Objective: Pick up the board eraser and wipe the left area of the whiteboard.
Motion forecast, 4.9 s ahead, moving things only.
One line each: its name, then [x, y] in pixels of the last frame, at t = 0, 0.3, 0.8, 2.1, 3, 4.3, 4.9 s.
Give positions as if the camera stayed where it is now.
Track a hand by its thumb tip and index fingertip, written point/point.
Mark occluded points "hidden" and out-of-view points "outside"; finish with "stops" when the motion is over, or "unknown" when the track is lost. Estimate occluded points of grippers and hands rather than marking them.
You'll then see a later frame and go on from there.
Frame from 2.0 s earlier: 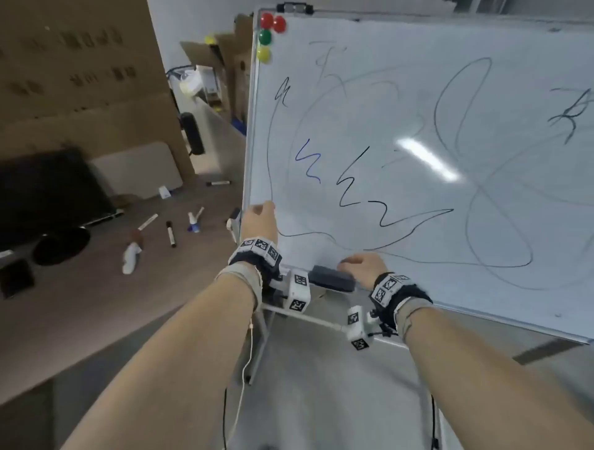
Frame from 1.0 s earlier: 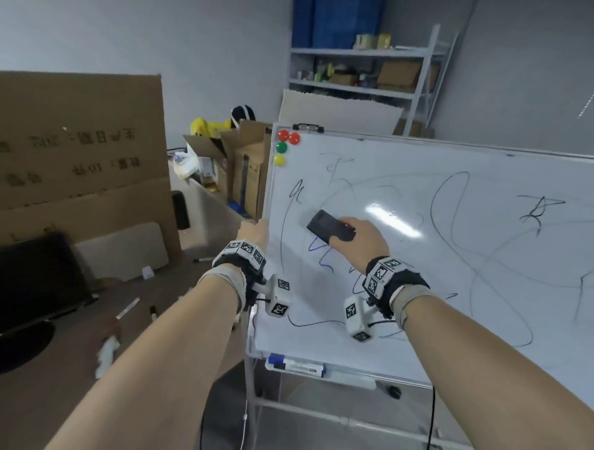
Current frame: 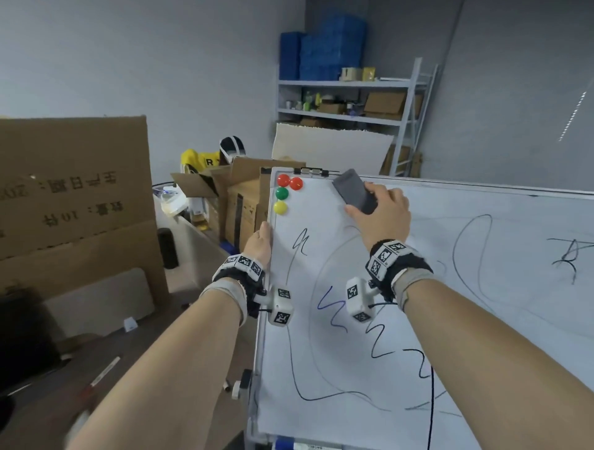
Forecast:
dark grey board eraser: [355, 191] [289, 261] [285, 273] [336, 241] [309, 333] [326, 294] [330, 354]
left hand: [264, 223]/[267, 236] [252, 231]/[258, 244] [241, 270]/[260, 287] [261, 263]/[265, 279] [262, 303]/[261, 310] [258, 326]/[259, 345] [263, 334]/[263, 341]
right hand: [348, 207]/[366, 189] [288, 277]/[292, 249] [284, 290]/[291, 262] [336, 258]/[345, 228] [311, 351]/[311, 321] [326, 311]/[331, 282] [333, 372]/[332, 340]

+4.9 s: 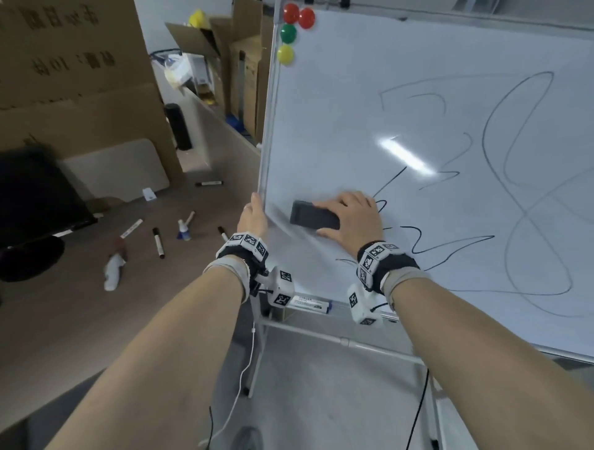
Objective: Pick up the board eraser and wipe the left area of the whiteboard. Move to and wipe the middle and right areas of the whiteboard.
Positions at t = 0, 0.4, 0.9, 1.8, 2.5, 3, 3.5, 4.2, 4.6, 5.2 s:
dark grey board eraser: [316, 216] [392, 186] [358, 206] [362, 269] [339, 281] [373, 268] [419, 247] [426, 275] [447, 243] [460, 254]
left hand: [253, 195]/[257, 205] [266, 206]/[254, 210] [267, 208]/[250, 208] [328, 302]/[317, 307] [328, 313]/[327, 314] unknown
right hand: [316, 233]/[321, 206] [384, 204]/[406, 185] [360, 225]/[369, 199] [368, 286]/[371, 262] [346, 298]/[344, 272] [379, 282]/[380, 257] [424, 263]/[430, 237] [430, 292]/[432, 266] [450, 261]/[458, 235] [465, 272]/[470, 245]

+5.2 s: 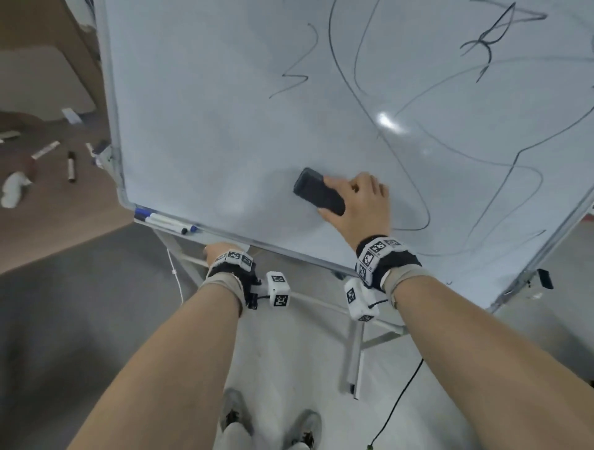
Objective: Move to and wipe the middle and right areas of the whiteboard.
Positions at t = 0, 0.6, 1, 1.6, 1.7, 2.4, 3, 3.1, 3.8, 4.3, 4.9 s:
dark grey board eraser: [319, 192] [370, 181] [390, 181] [425, 174] [431, 171] [334, 220] [413, 243] [402, 266] [440, 233] [452, 290] [494, 261]
left hand: [247, 274]/[236, 268] [284, 236]/[294, 249] unknown
right hand: [322, 212]/[331, 183] [371, 199]/[384, 169] [392, 199]/[405, 168] [421, 196]/[444, 169] [426, 192]/[451, 166] [344, 238]/[348, 214] [417, 262]/[432, 242] [407, 285]/[419, 264] [442, 254]/[460, 233] [455, 310]/[471, 290] [493, 281]/[519, 266]

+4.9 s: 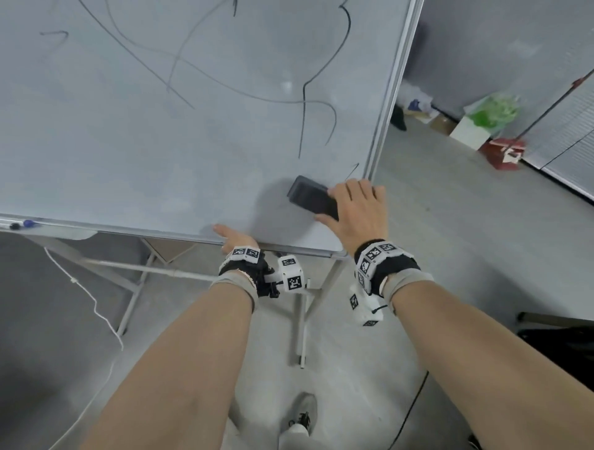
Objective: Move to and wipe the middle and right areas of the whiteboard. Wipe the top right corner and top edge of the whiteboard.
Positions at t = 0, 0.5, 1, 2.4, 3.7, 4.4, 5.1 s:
dark grey board eraser: [314, 198] [288, 206] [277, 170] [297, 135] [180, 14] [226, 30] [298, 78]
left hand: [212, 224]/[230, 246] [213, 212]/[228, 238] [217, 214]/[207, 225] [196, 158]/[172, 165] [91, 117]/[94, 149] [124, 111]/[97, 138] [175, 98]/[141, 120]
right hand: [316, 217]/[336, 199] [290, 227]/[308, 205] [281, 190]/[296, 167] [298, 157]/[319, 137] [185, 42]/outside [231, 56]/[248, 19] [296, 101]/[323, 76]

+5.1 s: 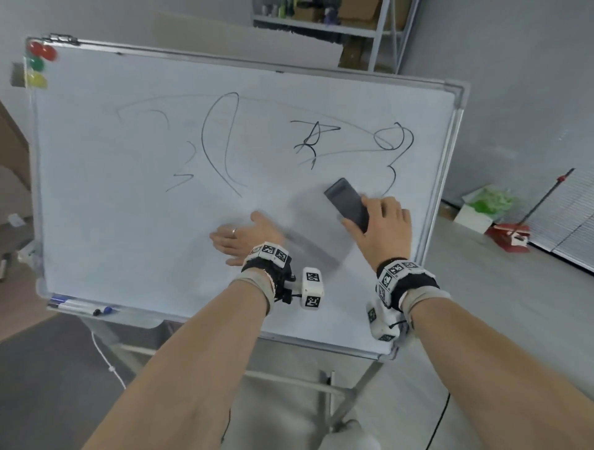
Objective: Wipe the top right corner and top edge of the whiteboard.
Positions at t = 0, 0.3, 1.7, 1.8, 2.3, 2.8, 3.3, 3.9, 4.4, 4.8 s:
dark grey board eraser: [347, 204] [406, 170] [293, 145] [271, 152] [358, 120] [278, 111] [214, 175] [278, 158] [216, 195] [229, 101]
left hand: [251, 217]/[220, 231] [271, 206]/[235, 227] [189, 207]/[172, 225] [185, 213]/[174, 226] [195, 207]/[174, 226] [168, 201]/[157, 224] [159, 223]/[142, 240] [170, 219]/[148, 233] [140, 221]/[127, 235] [114, 190]/[101, 208]
right hand: [346, 220]/[367, 203] [393, 182]/[425, 173] [286, 162]/[302, 135] [266, 169]/[279, 140] [346, 133]/[374, 109] [274, 127]/[288, 98] [218, 191]/[217, 162] [276, 172]/[288, 145] [222, 208]/[220, 182] [233, 117]/[240, 86]

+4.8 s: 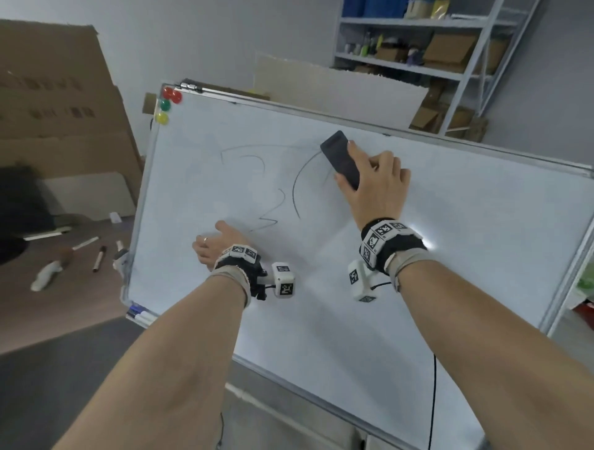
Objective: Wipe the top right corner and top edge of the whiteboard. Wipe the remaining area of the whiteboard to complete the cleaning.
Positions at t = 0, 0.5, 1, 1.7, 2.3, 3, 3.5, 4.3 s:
dark grey board eraser: [342, 160] [271, 206] [263, 187] [312, 173] [199, 169] [210, 156] [252, 171] [377, 151]
left hand: [217, 225]/[200, 237] [208, 223]/[202, 225] [189, 207]/[179, 212] [213, 204]/[192, 210] [148, 189]/[140, 197] [180, 187]/[167, 187] [212, 178]/[190, 175] [258, 175]/[225, 169]
right hand: [342, 175]/[355, 147] [274, 221]/[278, 195] [266, 199]/[270, 172] [309, 186]/[325, 161] [200, 184]/[204, 157] [213, 169]/[214, 143] [254, 185]/[258, 158] [362, 160]/[391, 144]

